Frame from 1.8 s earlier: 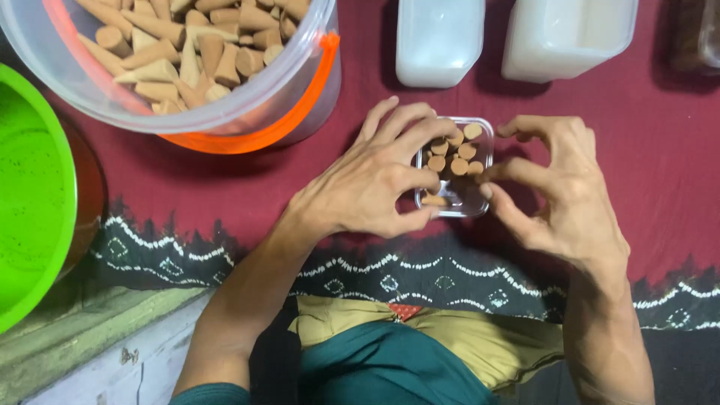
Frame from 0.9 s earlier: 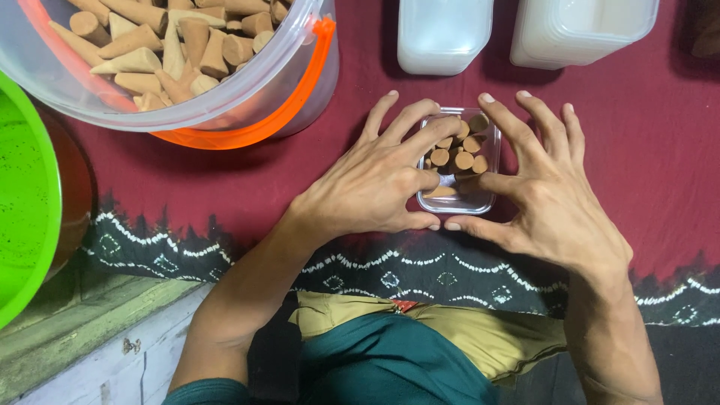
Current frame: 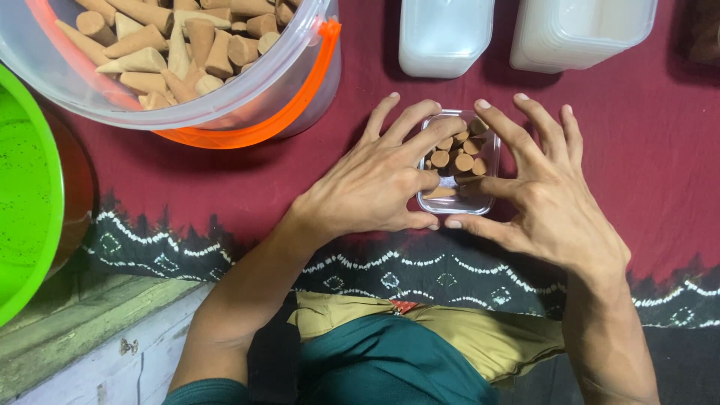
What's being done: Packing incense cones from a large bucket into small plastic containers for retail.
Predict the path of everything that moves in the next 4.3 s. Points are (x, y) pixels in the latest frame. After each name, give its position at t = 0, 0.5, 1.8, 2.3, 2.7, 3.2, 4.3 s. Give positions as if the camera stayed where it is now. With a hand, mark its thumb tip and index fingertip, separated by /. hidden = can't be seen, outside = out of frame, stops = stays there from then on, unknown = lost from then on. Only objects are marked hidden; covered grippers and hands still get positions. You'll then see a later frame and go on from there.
tan incense cone: (440, 194) (440, 194) (432, 192) (433, 191) (439, 187) (445, 183) (445, 179)
left hand: (434, 225)/(419, 193) (434, 222)/(418, 195) (435, 228)/(430, 183) (435, 233)/(422, 189) (438, 231)/(434, 193) (438, 229)/(430, 191) (432, 232)/(438, 191)
right hand: (453, 230)/(472, 199) (455, 230)/(467, 195) (455, 238)/(448, 189) (457, 237)/(454, 196) (451, 240)/(442, 197) (454, 236)/(448, 195) (453, 237)/(446, 191)

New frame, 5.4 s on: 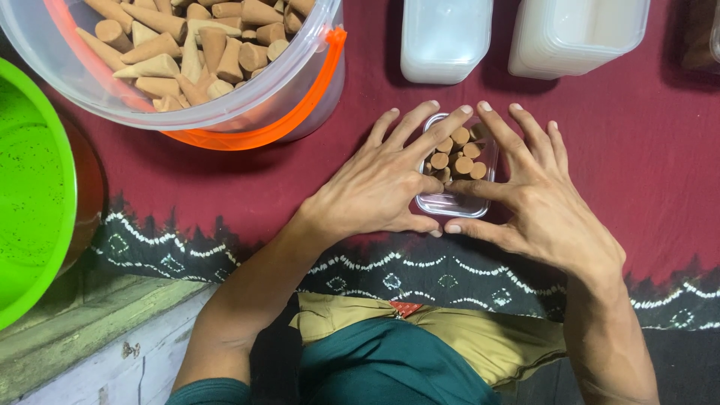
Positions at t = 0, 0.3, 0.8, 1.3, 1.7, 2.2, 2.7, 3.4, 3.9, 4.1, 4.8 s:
small clear plastic container of cones: (456, 165) (457, 165) (457, 165) (457, 164) (458, 170) (441, 177) stops
left hand: (437, 233)/(429, 196) (436, 231)/(430, 198) (436, 229)/(436, 193) (439, 231)/(430, 197) (442, 232)/(451, 198) (449, 203)/(437, 171) outside outside outside outside outside
right hand: (454, 234)/(451, 191) (453, 231)/(447, 186) (455, 231)/(454, 189) (455, 230)/(456, 188) (455, 238)/(441, 195) (491, 180)/(485, 163) (392, 126)/(375, 83) outside outside outside outside

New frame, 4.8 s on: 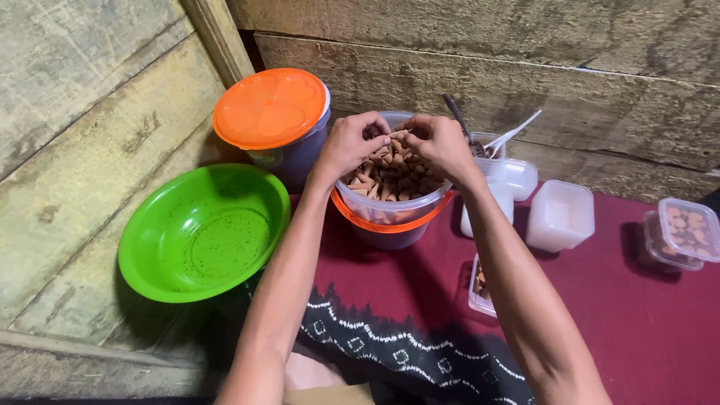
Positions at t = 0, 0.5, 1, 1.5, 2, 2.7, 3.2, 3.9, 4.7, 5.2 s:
small clear plastic container of cones: (485, 287) (485, 287) (485, 287) (485, 287) (485, 287) (485, 287) (485, 287) (485, 287) (498, 283) (499, 282)
tan incense cone: (397, 135) (398, 134) (398, 135) (400, 136) (400, 137) (514, 265) (521, 279) (509, 289) (493, 283) (488, 288)
left hand: (386, 141)/(391, 131) (385, 142)/(390, 131) (387, 144)/(390, 134) (387, 147)/(391, 137) (385, 141)/(391, 133) (501, 272)/(502, 264) (506, 283)/(508, 276) (481, 271)/(489, 254) (483, 314)/(496, 257) (486, 313)/(492, 262)
right hand: (401, 137)/(398, 128) (403, 134)/(400, 126) (405, 134)/(401, 127) (405, 133)/(400, 126) (403, 137)/(400, 131) (518, 273)/(511, 261) (530, 289)/(530, 276) (517, 296)/(520, 282) (493, 290)/(492, 278) (490, 295)/(490, 282)

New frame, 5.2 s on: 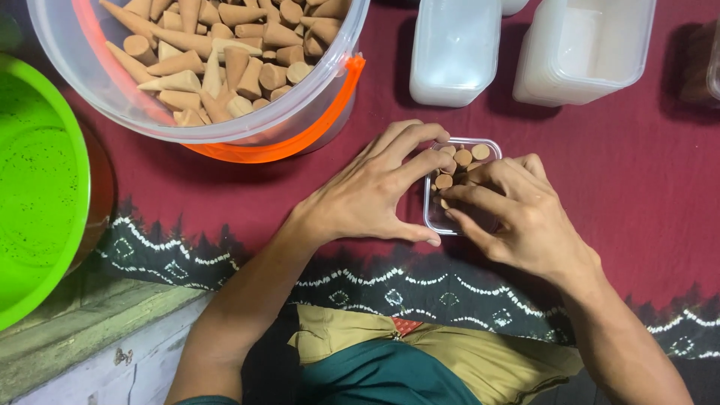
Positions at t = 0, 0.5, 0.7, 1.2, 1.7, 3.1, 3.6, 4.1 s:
left hand: (440, 246)/(451, 166) (440, 247)/(451, 164) (439, 247)/(450, 164) (440, 247)/(449, 163) (442, 251)/(454, 162) (430, 174)/(433, 159) stops
right hand: (448, 212)/(448, 194) (453, 210)/(447, 189) (454, 211)/(447, 191) (452, 211)/(447, 190) (451, 213)/(450, 196) (432, 216)/(466, 196) (438, 216)/(453, 202) (439, 208)/(442, 199)

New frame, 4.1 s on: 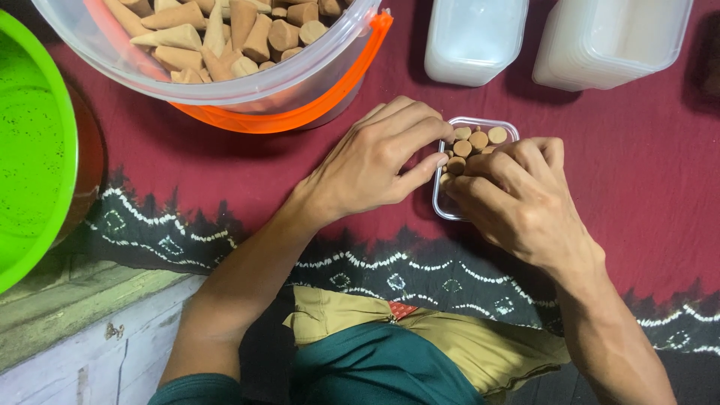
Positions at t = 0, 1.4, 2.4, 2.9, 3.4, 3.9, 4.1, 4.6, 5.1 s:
right hand: (451, 191)/(456, 181) (449, 204)/(453, 189) (450, 200)/(473, 179) (454, 196)/(473, 183) (457, 200)/(463, 188) (459, 208)/(471, 195) (458, 206)/(469, 193) (458, 209)/(470, 194) (458, 211)/(474, 202)

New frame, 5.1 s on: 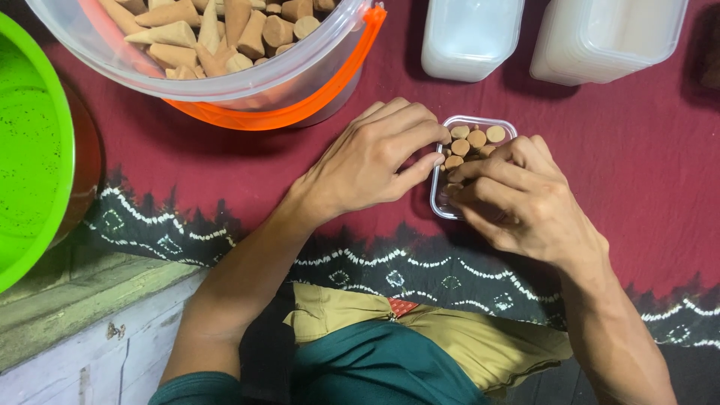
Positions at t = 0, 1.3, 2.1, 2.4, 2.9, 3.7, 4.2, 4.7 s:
left hand: (439, 152)/(442, 141) (450, 183)/(457, 186) (436, 134)/(451, 120) (431, 132)/(443, 119) (432, 142)/(445, 136) outside outside outside
right hand: (455, 206)/(471, 198) (500, 154)/(507, 153) (455, 231)/(460, 205) (453, 233)/(449, 201) (460, 232)/(453, 205) outside outside outside

